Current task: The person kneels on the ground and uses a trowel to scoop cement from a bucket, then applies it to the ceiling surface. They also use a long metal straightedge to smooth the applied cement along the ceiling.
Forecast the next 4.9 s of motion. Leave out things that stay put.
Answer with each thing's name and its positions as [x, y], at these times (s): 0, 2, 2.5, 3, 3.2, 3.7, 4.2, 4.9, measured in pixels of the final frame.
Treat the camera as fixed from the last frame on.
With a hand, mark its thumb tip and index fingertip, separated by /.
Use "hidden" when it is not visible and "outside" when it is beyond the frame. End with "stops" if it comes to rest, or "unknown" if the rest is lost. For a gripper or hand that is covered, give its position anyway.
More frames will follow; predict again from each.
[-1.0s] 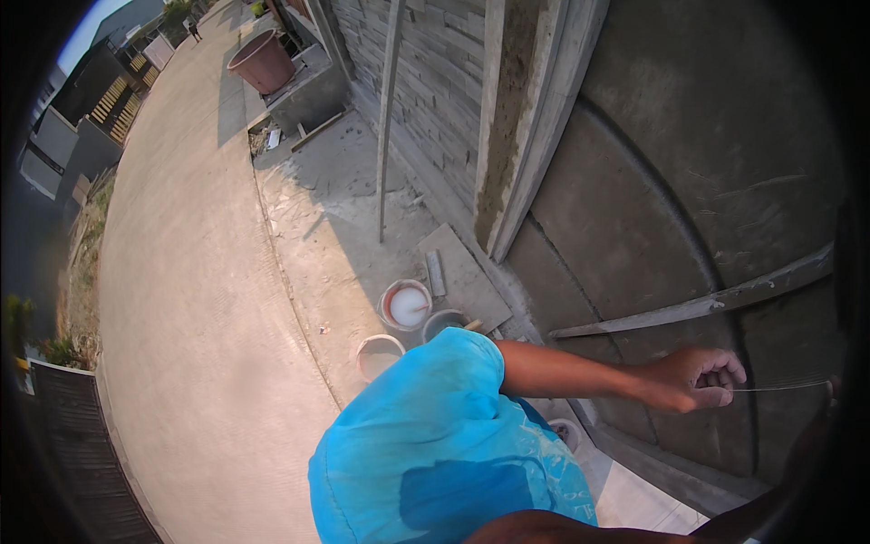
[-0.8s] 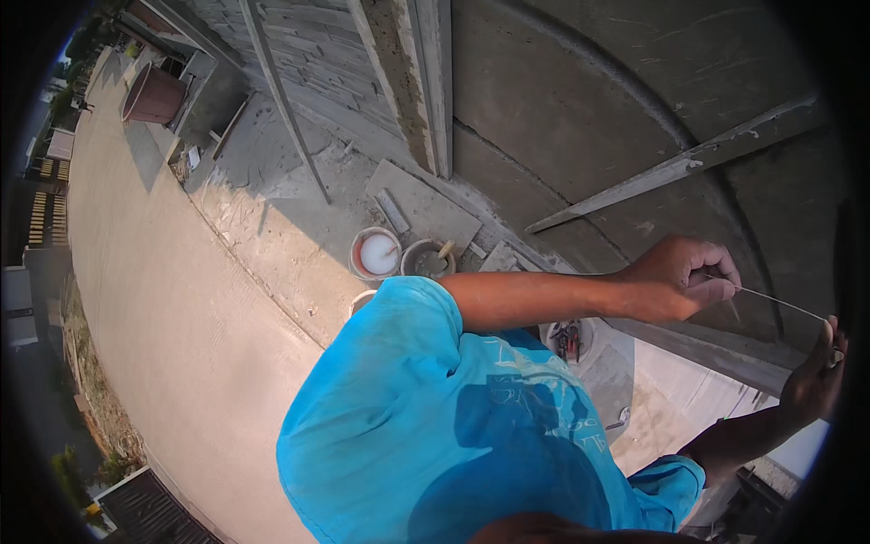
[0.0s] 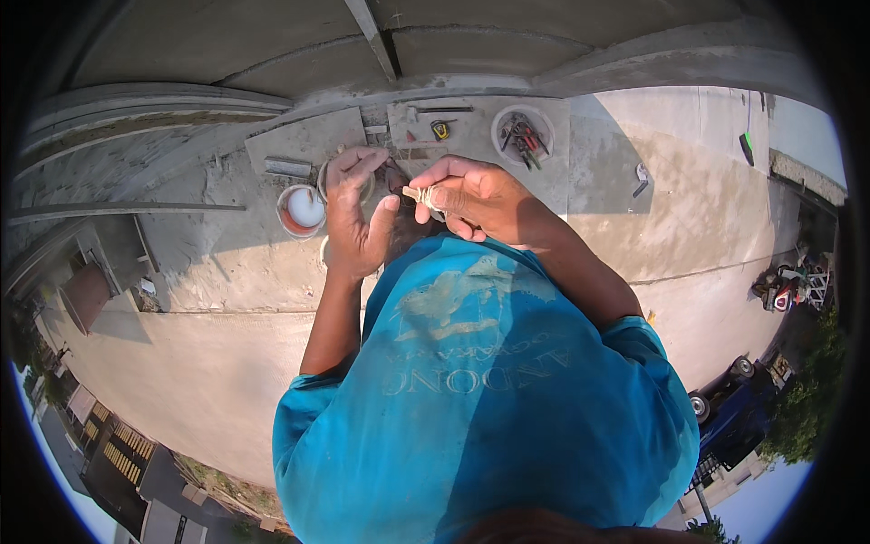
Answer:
small spool of white string: [427, 197] [363, 227] [409, 262] [356, 202] [371, 186] [418, 184] [306, 158] [370, 244]
left hand: [395, 181]/[391, 157] [365, 233]/[373, 228] [397, 274]/[385, 252] [352, 216]/[338, 207] [359, 220]/[359, 206] [378, 206]/[383, 193] [316, 185]/[315, 173] [358, 254]/[359, 233]
right hand: [427, 194]/[420, 189] [396, 243]/[394, 237] [391, 233]/[390, 237] [395, 231]/[394, 230] [380, 205]/[380, 202] [406, 167]/[401, 171] [387, 195]/[394, 201] [383, 200]/[383, 202]

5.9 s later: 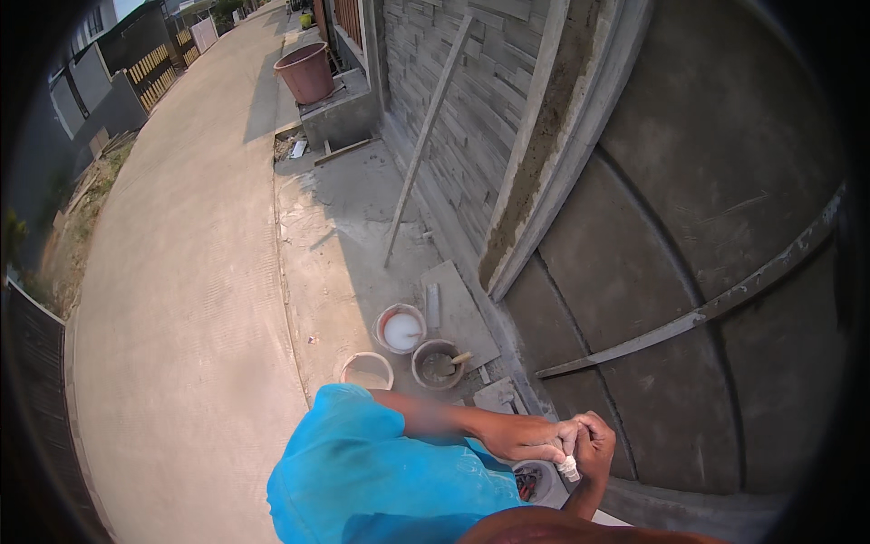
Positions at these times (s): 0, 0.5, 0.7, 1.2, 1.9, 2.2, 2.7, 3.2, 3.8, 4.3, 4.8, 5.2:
small spool of white string: [568, 468] [563, 408] [594, 421] [559, 461] [560, 464] [565, 462] [535, 456] [542, 359] [536, 401] [507, 425] [508, 450] hidden
left hand: [558, 462]/[566, 454] [562, 415]/[555, 403] [576, 435]/[576, 423] [553, 440]/[555, 429] [553, 441]/[556, 434] [556, 449]/[563, 442] [535, 440]/[539, 438] [530, 370]/[531, 356] [530, 402]/[525, 393] [499, 430]/[498, 422] [496, 435]/[502, 419] [411, 450]/[407, 448]
right hand: [570, 432]/[566, 432] [571, 443]/[568, 443] [545, 441]/[541, 441] [564, 433]/[558, 434] [553, 439]/[546, 439] [554, 433]/[547, 433] [537, 442]/[535, 434] [511, 420]/[502, 415] [519, 414]/[540, 404] [495, 438]/[508, 433] [500, 455]/[502, 462] [485, 493]/[482, 494]

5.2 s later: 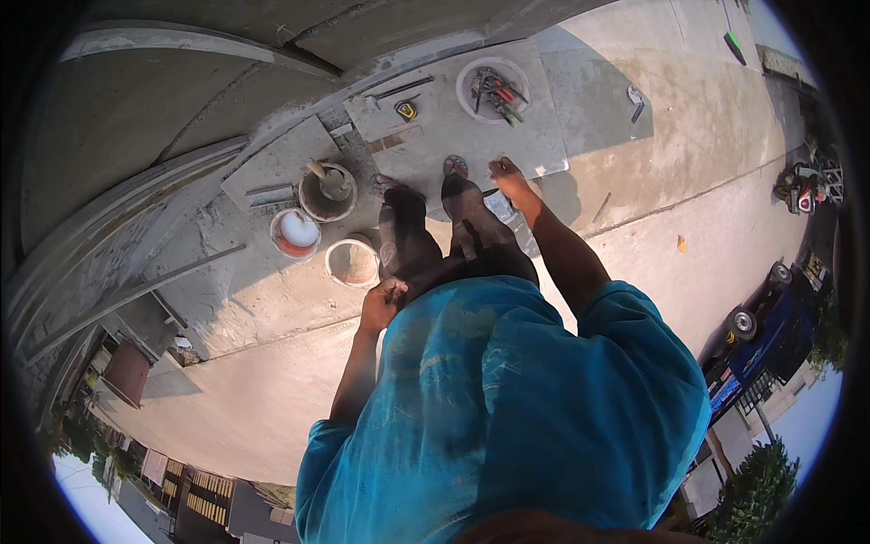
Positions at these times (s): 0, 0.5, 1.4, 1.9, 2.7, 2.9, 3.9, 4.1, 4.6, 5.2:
yellow and black tape measure: [405, 110] [405, 110] [473, 102] [510, 100] hidden hidden [482, 86] stops
hammer with dark handle: [400, 91] [400, 91] [400, 91] [400, 91] [390, 115] [434, 121] [484, 129] stops
pale bucket of hand tools: [492, 90] [492, 90] [492, 90] [492, 90] [492, 90] [492, 90] [492, 90] [493, 92] [509, 88] [537, 78]
left hand: [405, 288]/[403, 289] [406, 351]/[410, 355] [434, 286]/[425, 271] [424, 287]/[424, 289] [423, 279]/[423, 279] [416, 276]/[415, 273] [395, 241]/[392, 251] [400, 237]/[397, 246] [428, 258]/[420, 261] [429, 240]/[430, 244]
right hand: [488, 167]/[491, 166] [501, 111]/[504, 114] [405, 121]/[405, 120] [482, 100]/[486, 96] [409, 122]/[410, 113] [445, 144]/[452, 138] [512, 124]/[524, 119] [522, 99]/[532, 92] [535, 83]/[536, 79] [511, 99]/[513, 91]

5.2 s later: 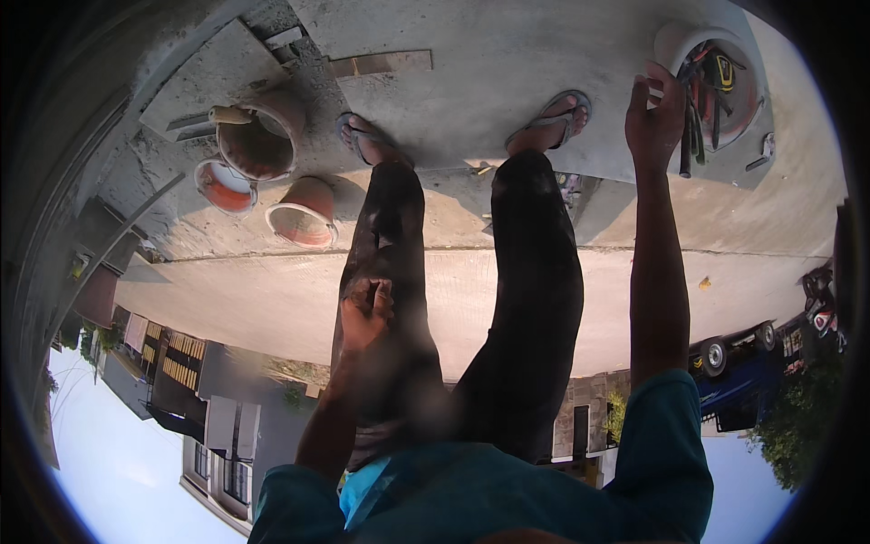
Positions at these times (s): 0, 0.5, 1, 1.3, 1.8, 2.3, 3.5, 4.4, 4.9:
bucket of wet cement: [260, 137] [260, 137] [281, 124] [280, 136] [284, 122] [282, 56] [299, 37] [231, 72] [213, 92]
wooden-handled trowel: [239, 117] [239, 117] [239, 117] [287, 136] [317, 105] [277, 73] [299, 67] [331, 91] [278, 100]
left hand: [385, 284]/[388, 287] [302, 206]/[309, 202] [293, 153]/[289, 146] [302, 170]/[301, 162] [295, 158]/[284, 147] [278, 100]/[271, 91] [270, 65]/[260, 58] [233, 129]/[222, 117] [211, 139]/[196, 135]
right hand: [637, 78]/[648, 65] [389, 56]/[376, 30] [255, 59]/[245, 34] [325, 130]/[323, 108] [370, 110]/[372, 83] [327, 67]/[311, 49] [328, 75]/[335, 55] [411, 107]/[400, 83] [399, 76]/[366, 65]

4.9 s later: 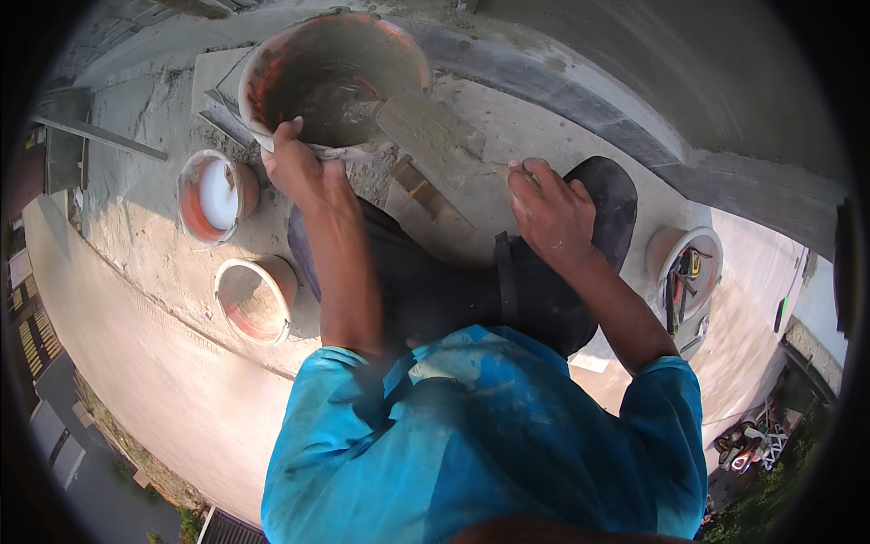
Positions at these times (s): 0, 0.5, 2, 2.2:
bucket of wet cement: [334, 84] [329, 120] [343, 96] [330, 111]
wooden-handled trowel: [435, 136] [456, 150] [476, 87] [464, 54]
left hand: [298, 120]/[281, 104] [275, 142]/[263, 114] [272, 109]/[268, 104] [269, 109]/[259, 108]
right hand: [521, 195]/[512, 168] [525, 185]/[526, 168] [482, 159]/[480, 139] [468, 92]/[490, 78]

